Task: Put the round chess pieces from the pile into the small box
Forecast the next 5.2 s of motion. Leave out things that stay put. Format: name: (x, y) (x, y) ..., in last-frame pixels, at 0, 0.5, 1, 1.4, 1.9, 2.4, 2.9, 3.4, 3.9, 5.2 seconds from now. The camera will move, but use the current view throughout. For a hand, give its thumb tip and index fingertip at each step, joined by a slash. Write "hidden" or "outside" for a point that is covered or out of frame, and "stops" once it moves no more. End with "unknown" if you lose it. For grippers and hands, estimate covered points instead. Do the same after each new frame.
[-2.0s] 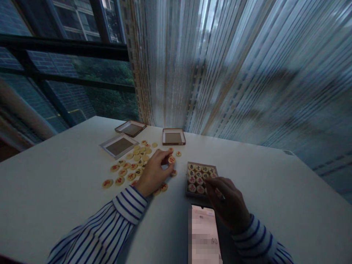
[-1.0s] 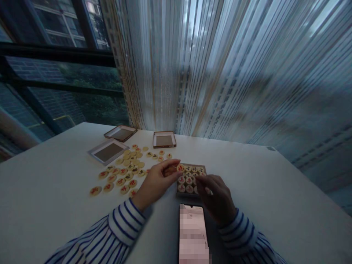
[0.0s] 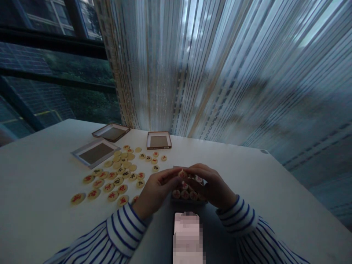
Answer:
round wooden chess piece with red character: (183, 175) (188, 173) (193, 176) (193, 177) (192, 178) (192, 177) (192, 178) (192, 178) (192, 178) hidden
left hand: (185, 179)/(186, 170) (182, 175)/(182, 172) (174, 170)/(175, 173) (174, 170)/(175, 173) (174, 171)/(175, 173) (174, 170)/(175, 172) (175, 171)/(175, 173) (175, 171)/(176, 173) (175, 171)/(176, 173) (154, 199)/(156, 200)
right hand: (187, 182)/(181, 172) (189, 177)/(187, 169) (194, 179)/(192, 173) (193, 180)/(191, 174) (193, 181)/(191, 175) (194, 179)/(190, 175) (194, 179)/(191, 174) (195, 178)/(191, 175) (194, 178)/(192, 176) (190, 190)/(188, 190)

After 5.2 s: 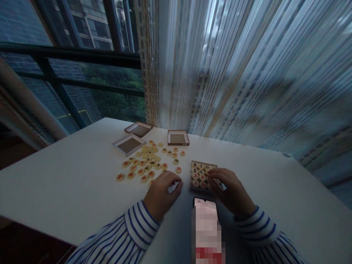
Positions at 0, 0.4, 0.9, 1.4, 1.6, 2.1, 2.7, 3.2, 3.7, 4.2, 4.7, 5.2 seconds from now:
round wooden chess piece with red character: (151, 175) (151, 175) (152, 172) (152, 170) (153, 169) (164, 169) (186, 164) (197, 168) (201, 176) (203, 176) (205, 175) (212, 172)
left hand: (180, 182)/(181, 184) (147, 184)/(147, 181) (151, 175)/(151, 173) (152, 173)/(149, 171) (155, 170)/(153, 166) (168, 170)/(169, 163) (193, 166)/(191, 162) (201, 175)/(200, 166) (203, 182)/(202, 174) (203, 180)/(205, 172) (205, 179)/(203, 173) (195, 168)/(194, 166)
right hand: (210, 180)/(208, 180) (202, 181)/(200, 180) (195, 185)/(193, 184) (198, 184)/(195, 184) (198, 184)/(196, 183) (204, 181)/(202, 180) (211, 177)/(209, 176) (212, 176)/(210, 174) (208, 179)/(205, 175) (208, 180)/(206, 174) (206, 180)/(206, 174) (212, 176)/(211, 170)

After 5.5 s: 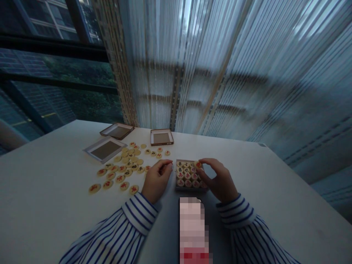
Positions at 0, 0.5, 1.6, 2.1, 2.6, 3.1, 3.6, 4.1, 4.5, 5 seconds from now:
round wooden chess piece with red character: (199, 166) (188, 162) (188, 167) (188, 167) (188, 167) (188, 168) (187, 169) (187, 169) hidden hidden
left hand: (171, 165)/(172, 163) (172, 166)/(174, 165) (174, 168)/(175, 166) (174, 168)/(175, 166) (173, 168)/(175, 167) (173, 168)/(175, 167) (173, 168)/(174, 166) (176, 174)/(178, 173) (176, 183)/(177, 185) (159, 202)/(160, 205)
right hand: (198, 169)/(198, 163) (188, 164)/(187, 161) (187, 170)/(186, 168) (188, 169)/(186, 168) (189, 169)/(186, 168) (188, 169)/(186, 169) (191, 156)/(188, 156) (191, 152)/(189, 154) (191, 155)/(188, 156) (187, 173)/(184, 174)

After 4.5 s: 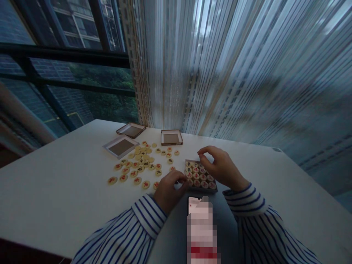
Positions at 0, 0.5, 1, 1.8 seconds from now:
left hand: (186, 182)/(186, 184) (170, 197)/(171, 200) (153, 196)/(153, 190) (158, 188)/(156, 183)
right hand: (201, 156)/(198, 157) (197, 173)/(194, 173) (198, 179)/(195, 181) (196, 181)/(194, 183)

